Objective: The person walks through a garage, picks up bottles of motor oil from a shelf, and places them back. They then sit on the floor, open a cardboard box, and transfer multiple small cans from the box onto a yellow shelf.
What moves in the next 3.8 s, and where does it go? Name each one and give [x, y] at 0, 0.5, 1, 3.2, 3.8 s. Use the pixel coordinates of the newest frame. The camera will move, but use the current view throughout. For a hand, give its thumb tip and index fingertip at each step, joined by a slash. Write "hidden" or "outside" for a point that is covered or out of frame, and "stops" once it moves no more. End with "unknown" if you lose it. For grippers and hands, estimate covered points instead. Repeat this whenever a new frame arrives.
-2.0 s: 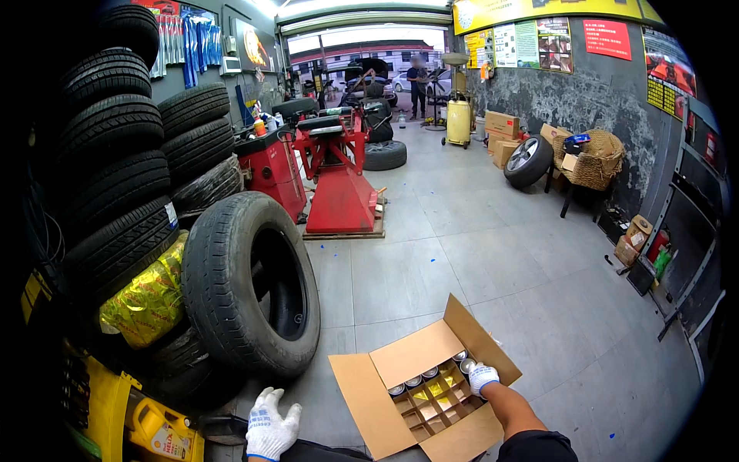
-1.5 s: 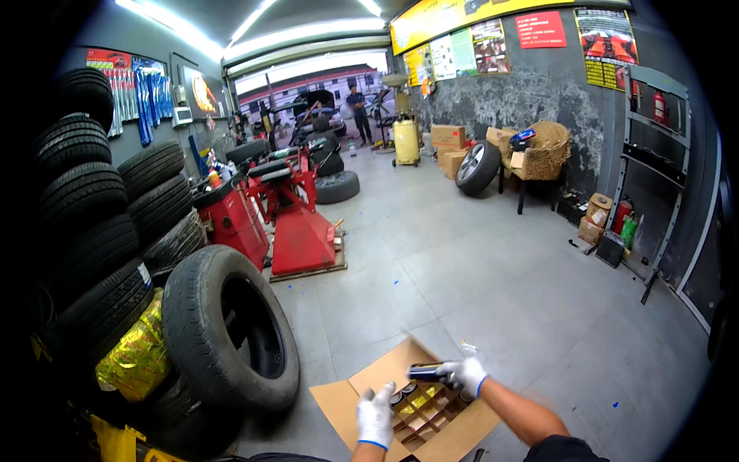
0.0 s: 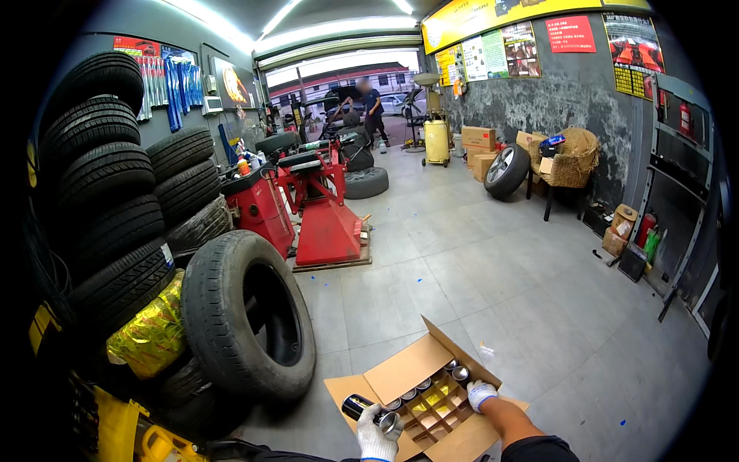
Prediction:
black aerosol can: [372, 416] [354, 404] [353, 390] [178, 453] hidden
black aerosol can: hidden [455, 397] [397, 411] outside [100, 439]
left hand: [376, 406]/[378, 410] [365, 395]/[369, 397] [368, 388]/[373, 390] [205, 461]/[203, 456] unknown
right hand: [473, 396]/[474, 391] [460, 398]/[472, 400] [409, 417]/[412, 417] [443, 366]/[457, 357] [292, 400]/[273, 383]

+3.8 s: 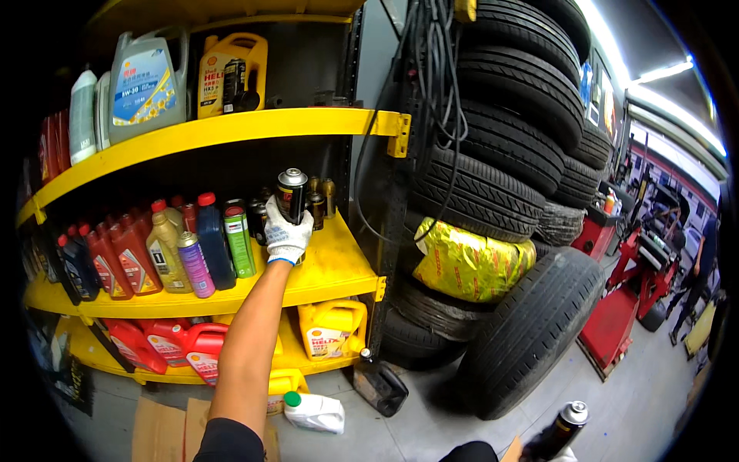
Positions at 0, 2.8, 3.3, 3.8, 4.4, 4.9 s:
cardboard box with dividers: [512, 452] outside outside stops
left hand: [303, 212]/[274, 195] [282, 271]/[260, 257] unknown
right hand: outside/[543, 431] outside outside outside outside outside

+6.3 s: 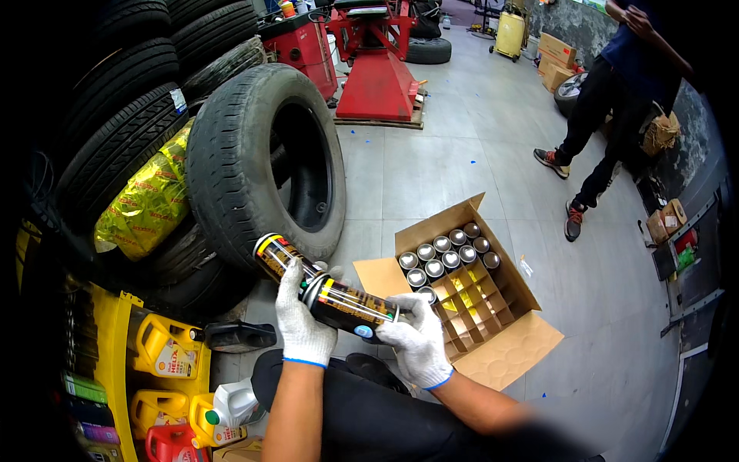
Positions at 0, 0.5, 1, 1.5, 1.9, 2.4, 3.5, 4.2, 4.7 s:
black aerosol can: [284, 262] [262, 264] [235, 274] [221, 284] [204, 297] [65, 362] [88, 365] [87, 365] hidden
black aerosol can: [352, 310] [325, 322] [304, 325] [288, 328] [278, 325] [100, 364] [90, 345] [91, 345] hidden
black aerosol can: [426, 296] [426, 296] [426, 297] [427, 297] [461, 295] [425, 297] [95, 325] [92, 325] hidden
left hand: [289, 262]/[315, 267] [275, 276]/[288, 278] [256, 280]/[267, 281] [241, 288]/[253, 287] [231, 293]/[241, 292] [76, 341]/[68, 358] [99, 357]/[96, 381] [107, 369]/[97, 373] [99, 364]/[90, 361]
right hand: [381, 329]/[389, 303] [405, 295]/[413, 278] [421, 295]/[425, 280] [425, 306]/[429, 286] [474, 293]/[473, 287] [442, 309]/[425, 292] [97, 344]/[97, 320] [132, 371]/[127, 364] [427, 282]/[434, 280]

